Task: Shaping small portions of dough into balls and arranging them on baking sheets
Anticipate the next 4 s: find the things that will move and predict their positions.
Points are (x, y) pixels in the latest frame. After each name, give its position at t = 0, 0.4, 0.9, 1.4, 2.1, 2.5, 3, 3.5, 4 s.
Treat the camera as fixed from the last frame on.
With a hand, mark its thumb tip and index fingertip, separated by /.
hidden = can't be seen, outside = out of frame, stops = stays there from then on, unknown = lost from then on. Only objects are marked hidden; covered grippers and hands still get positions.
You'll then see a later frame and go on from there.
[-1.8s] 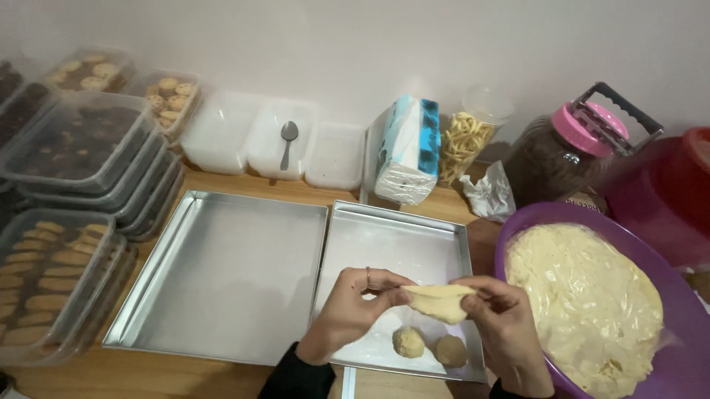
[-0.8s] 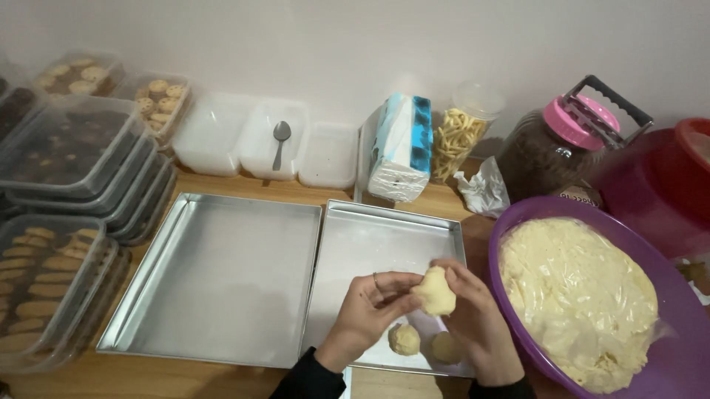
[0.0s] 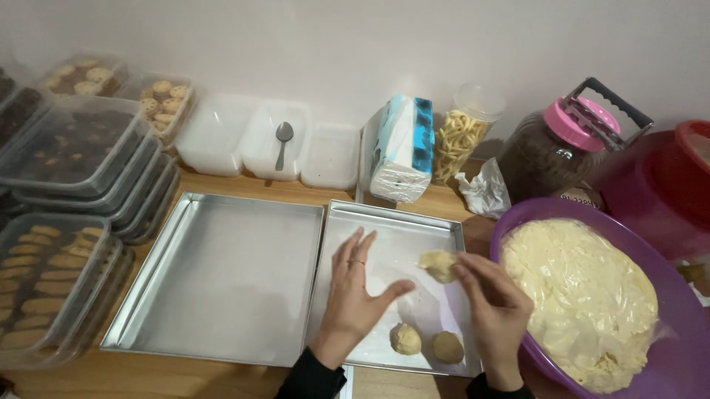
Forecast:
small pale yellow dough piece: (439, 265) (445, 265) (452, 267) (439, 274) (425, 318) (431, 334) (418, 330) (419, 309) (430, 334)
left hand: (412, 285)/(380, 233) (401, 265)/(413, 261) (384, 259)/(399, 247) (433, 294)/(420, 259) (404, 300)/(415, 303) (421, 330)/(427, 330) (410, 324)/(438, 297) (413, 296)/(416, 290) (421, 311)/(439, 292)
right hand: (456, 271)/(461, 257) (458, 271)/(463, 263) (472, 265)/(477, 255) (456, 271)/(460, 261) (454, 331)/(457, 325) (457, 336)/(453, 323) (434, 345)/(440, 337) (439, 311)/(456, 277) (426, 305)/(451, 239)

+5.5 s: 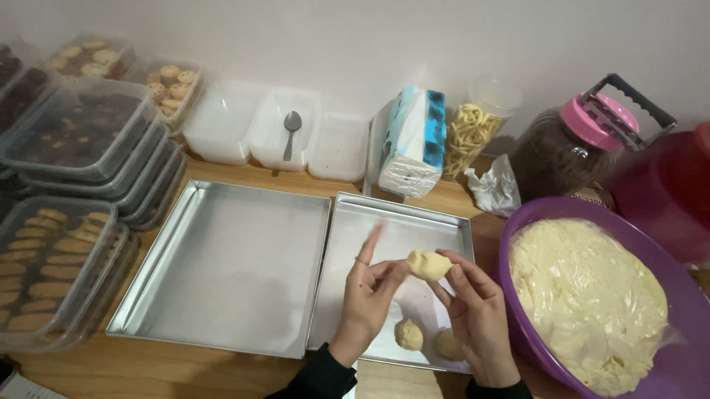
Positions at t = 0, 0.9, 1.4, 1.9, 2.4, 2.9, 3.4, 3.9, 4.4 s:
small pale yellow dough piece: (428, 265) (424, 270) (427, 269) (447, 373) (436, 339) (427, 313) (420, 306) (432, 281) (442, 296)
left hand: (406, 265)/(383, 228) (403, 265)/(396, 244) (421, 277)/(418, 260) (435, 382)/(449, 354) (438, 384)/(441, 374) (422, 302)/(425, 289) (418, 287)/(418, 278) (419, 301)/(414, 252) (416, 293)/(418, 290)
right hand: (453, 272)/(445, 254) (451, 276)/(445, 265) (434, 281)/(439, 263) (468, 376)/(477, 374) (464, 375)/(472, 368) (443, 302)/(431, 290) (446, 319)/(428, 285) (446, 284)/(445, 268) (464, 296)/(468, 277)

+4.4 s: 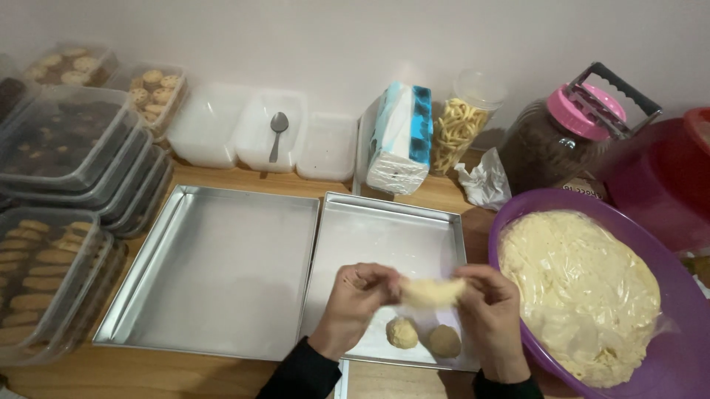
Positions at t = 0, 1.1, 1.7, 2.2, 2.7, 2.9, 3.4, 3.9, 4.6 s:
small pale yellow dough piece: (430, 293) (403, 291) (409, 297) (413, 290) (424, 269) (427, 263) (414, 262) (408, 267) (438, 350)
left hand: (404, 291)/(406, 287) (401, 279)/(403, 266) (403, 279)/(404, 274) (399, 271)/(408, 274) (421, 294)/(401, 235) (419, 285)/(406, 247) (400, 268)/(402, 248) (395, 265)/(395, 258) (406, 320)/(413, 331)
right hand: (452, 292)/(456, 272) (441, 271)/(418, 270) (429, 281)/(413, 279) (422, 280)/(416, 274) (440, 261)/(437, 252) (446, 259)/(438, 253) (422, 279)/(438, 238) (417, 283)/(420, 257) (463, 334)/(463, 345)

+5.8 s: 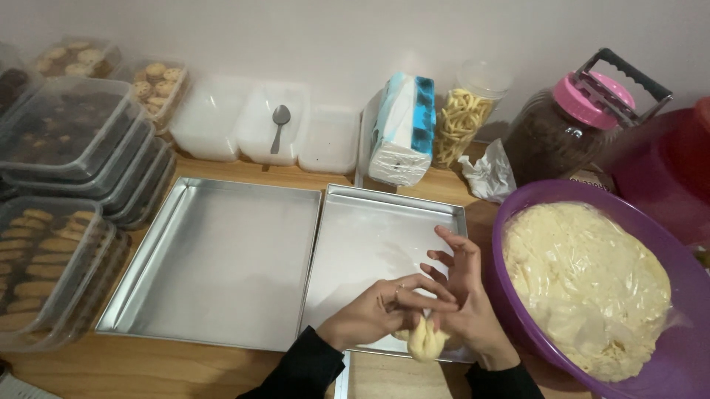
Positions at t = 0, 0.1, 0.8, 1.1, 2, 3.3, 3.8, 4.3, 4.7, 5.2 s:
small pale yellow dough piece: (426, 339) (429, 324) (417, 309) (411, 294) (413, 263) (413, 270) (424, 326) (432, 364) (421, 324) (410, 309)
left hand: (421, 315)/(446, 314) (419, 302)/(448, 293) (413, 291)/(424, 290) (412, 274)/(407, 276) (403, 266)/(407, 254) (400, 266)/(408, 258) (414, 317)/(412, 316) (433, 346)/(455, 325) (416, 309)/(411, 312) (405, 290)/(412, 297)
right hand: (428, 318)/(445, 241) (429, 304)/(447, 238) (440, 292)/(429, 265) (418, 290)/(408, 271) (438, 268)/(422, 251) (430, 273)/(430, 261) (447, 319)/(443, 305) (426, 330)/(421, 258) (421, 308)/(413, 256) (425, 297)/(420, 253)

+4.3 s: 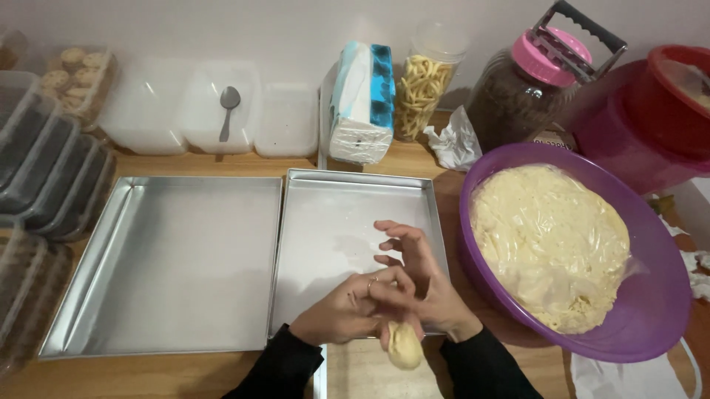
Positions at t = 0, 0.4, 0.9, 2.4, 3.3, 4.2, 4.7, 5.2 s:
small pale yellow dough piece: (404, 346) (393, 306) (381, 291) (387, 266) (391, 243) (424, 352) (403, 364) (382, 362)
left hand: (405, 327)/(426, 303) (386, 292)/(381, 295) (375, 272)/(383, 279) (373, 253)/(383, 240) (384, 259)/(379, 232) (383, 323)/(392, 286) (391, 372)/(407, 317) (403, 352)/(402, 343)
right hand: (394, 313)/(386, 239) (390, 290)/(381, 237) (394, 279)/(387, 233) (404, 247)/(390, 247) (408, 246)/(410, 230) (464, 325)/(467, 325) (419, 364)/(423, 351) (394, 361)/(360, 301)

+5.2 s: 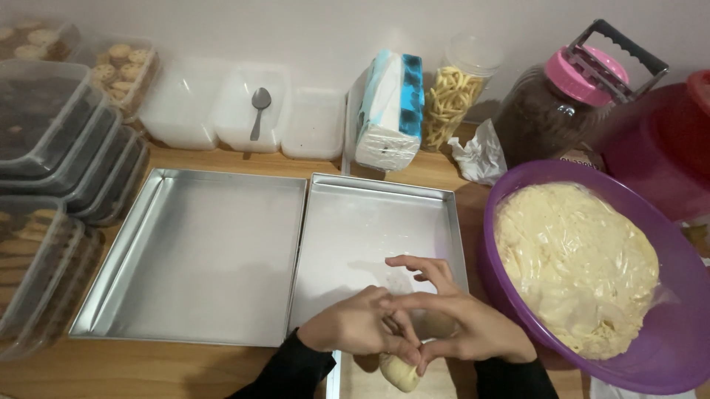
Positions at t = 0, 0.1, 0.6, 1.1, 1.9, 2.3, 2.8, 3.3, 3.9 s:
small pale yellow dough piece: (401, 371) (400, 371) (400, 290) (401, 280) (427, 247) (411, 254) (404, 252) (410, 258) (423, 356)
left hand: (422, 363)/(419, 354) (419, 357)/(419, 352) (401, 265)/(398, 269) (381, 243)/(399, 275) (396, 263)/(393, 236) (398, 258)/(400, 242) (392, 252)/(393, 242) (395, 258)/(395, 250) (413, 342)/(434, 263)
right hand: (413, 371)/(381, 308) (418, 366)/(390, 319) (411, 296)/(403, 267) (410, 280)/(401, 259) (441, 249)/(440, 236) (427, 257)/(427, 246) (412, 267)/(418, 239) (427, 262)/(429, 250) (442, 347)/(446, 333)

